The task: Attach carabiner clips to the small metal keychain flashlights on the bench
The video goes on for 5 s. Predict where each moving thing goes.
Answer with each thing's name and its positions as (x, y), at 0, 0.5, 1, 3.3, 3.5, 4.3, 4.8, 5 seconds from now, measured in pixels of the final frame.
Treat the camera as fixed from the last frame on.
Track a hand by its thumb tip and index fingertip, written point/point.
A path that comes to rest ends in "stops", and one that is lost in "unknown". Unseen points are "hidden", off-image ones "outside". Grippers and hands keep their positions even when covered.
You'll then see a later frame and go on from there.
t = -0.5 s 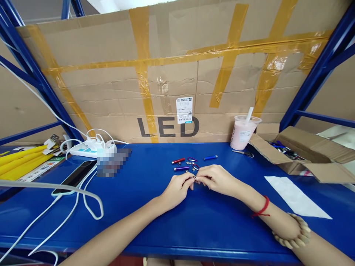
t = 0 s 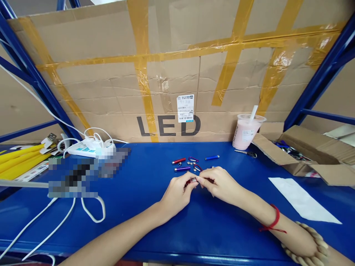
small dark metal keychain flashlight: (192, 181) (190, 179) (189, 177) (172, 159) (172, 158) (175, 163) (183, 173) (181, 173)
carabiner clip with metal end cap: (200, 180) (199, 178) (198, 172) hidden hidden hidden (202, 174) (191, 161)
left hand: (196, 182)/(200, 184) (194, 178)/(199, 181) (194, 175)/(196, 180) (176, 161)/(177, 158) (176, 160)/(177, 157) (180, 163)/(180, 161) (189, 175)/(189, 173) (187, 173)/(186, 171)
right hand: (196, 177)/(203, 189) (196, 175)/(197, 184) (196, 173)/(199, 171) outside outside unknown

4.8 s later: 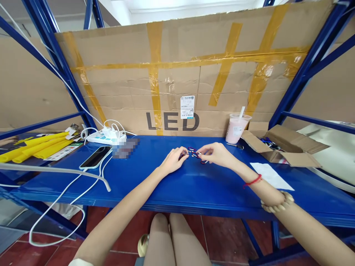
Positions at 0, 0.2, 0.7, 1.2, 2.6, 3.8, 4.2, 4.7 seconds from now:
carabiner clip with metal end cap: (198, 154) (190, 145) (190, 147) (189, 147) (189, 154) stops
right hand: (199, 157)/(196, 155) (190, 146)/(188, 145) (190, 148)/(188, 146) (190, 145)/(188, 146) (188, 153)/(189, 156) stops

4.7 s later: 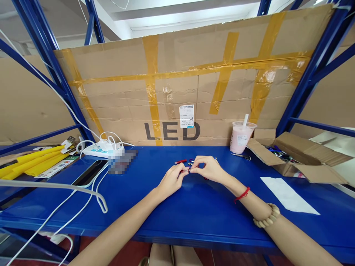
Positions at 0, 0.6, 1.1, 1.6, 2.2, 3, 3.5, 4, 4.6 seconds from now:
left hand: (186, 171)/(187, 174) (189, 169)/(192, 168) (188, 170)/(191, 171) (188, 173)/(188, 175) (190, 172)/(193, 169) (189, 171)/(193, 173) (187, 170)/(191, 173) (188, 169)/(192, 169) (187, 167)/(192, 166)
right hand: (189, 169)/(191, 171) (191, 168)/(193, 170) (192, 168)/(192, 169) (191, 171)/(192, 171) (192, 171)/(192, 172) (192, 172)/(194, 174) (191, 169)/(193, 177) (190, 168)/(195, 178) (190, 165)/(192, 174)

